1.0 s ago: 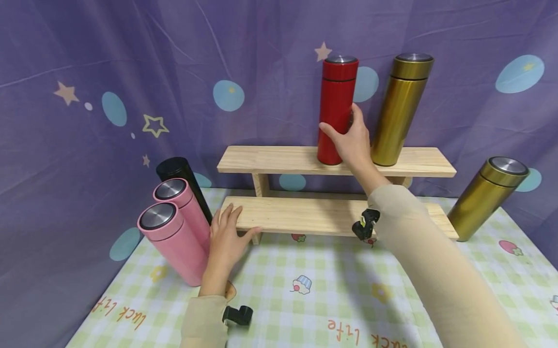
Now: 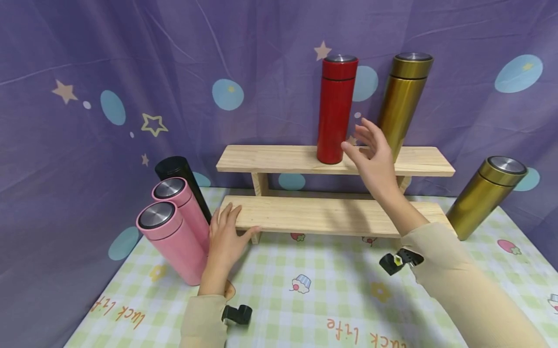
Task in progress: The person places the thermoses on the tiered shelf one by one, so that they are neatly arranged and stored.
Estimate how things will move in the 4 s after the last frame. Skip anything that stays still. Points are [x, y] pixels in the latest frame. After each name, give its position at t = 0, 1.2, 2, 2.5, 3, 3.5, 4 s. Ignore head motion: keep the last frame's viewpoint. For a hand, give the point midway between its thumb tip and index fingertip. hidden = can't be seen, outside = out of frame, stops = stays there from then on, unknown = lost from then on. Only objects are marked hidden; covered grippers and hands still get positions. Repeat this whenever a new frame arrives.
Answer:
right hand: [346, 130] [397, 186] [440, 211] [463, 217] [482, 217] [488, 217] [485, 210]

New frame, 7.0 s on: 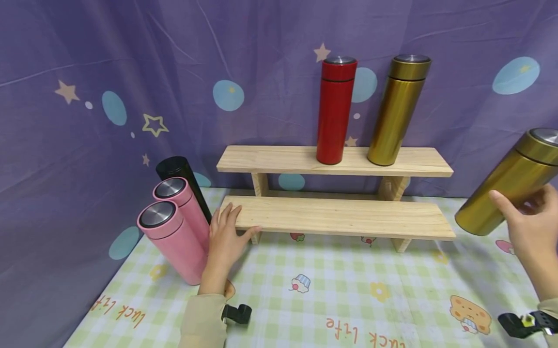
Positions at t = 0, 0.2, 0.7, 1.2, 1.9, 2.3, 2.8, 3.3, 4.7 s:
gold thermos: [512, 182] [510, 180] [500, 178] [480, 178] [437, 176] [408, 176] [378, 175] [355, 171] [297, 151]
right hand: [501, 186] [503, 185] [486, 182] [464, 182] [423, 180] [395, 179] [368, 177] [346, 172] [290, 152]

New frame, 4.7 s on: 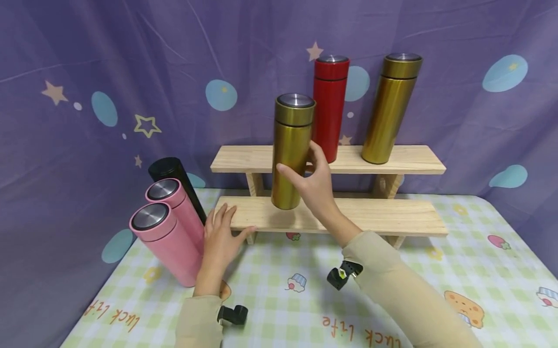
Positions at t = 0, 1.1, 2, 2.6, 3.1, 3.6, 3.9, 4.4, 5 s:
gold thermos: [291, 151] [278, 123] [272, 109] stops
right hand: [284, 152] [271, 123] [265, 109] [264, 111] [266, 110] [264, 111] [265, 110] [270, 110] [286, 134]

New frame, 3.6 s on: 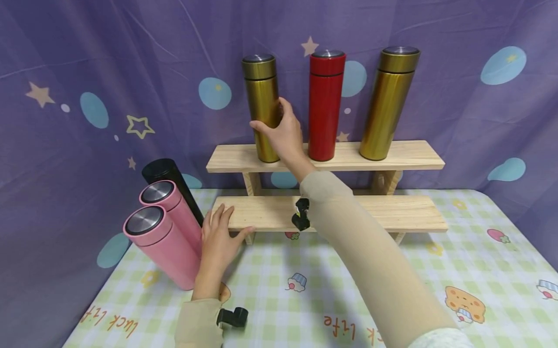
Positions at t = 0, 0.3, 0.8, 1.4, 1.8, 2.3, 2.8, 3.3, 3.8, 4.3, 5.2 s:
right hand: [259, 109] [260, 108] [266, 108] [282, 133] [292, 150] [320, 177] [349, 187] [376, 191] [389, 193] [408, 194] [430, 199]

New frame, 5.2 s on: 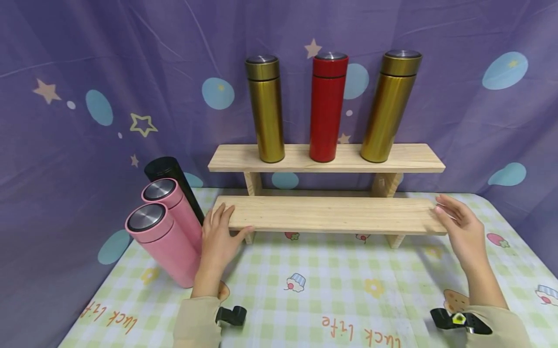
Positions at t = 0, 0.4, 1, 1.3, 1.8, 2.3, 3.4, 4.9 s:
right hand: [430, 201] [434, 206] [429, 211] [423, 211] stops

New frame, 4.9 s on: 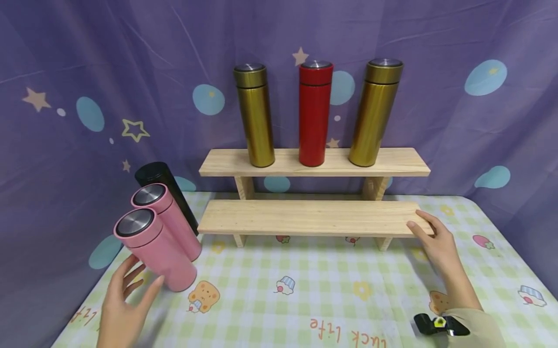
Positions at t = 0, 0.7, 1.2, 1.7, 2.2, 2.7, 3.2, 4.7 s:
pink thermos: [155, 250] [155, 251] [155, 250] [155, 250] [163, 248] [185, 245] [212, 237] [304, 214]
left hand: [143, 264] [152, 251] [153, 249] [154, 249] [163, 250] [184, 248] [212, 241] [301, 216]

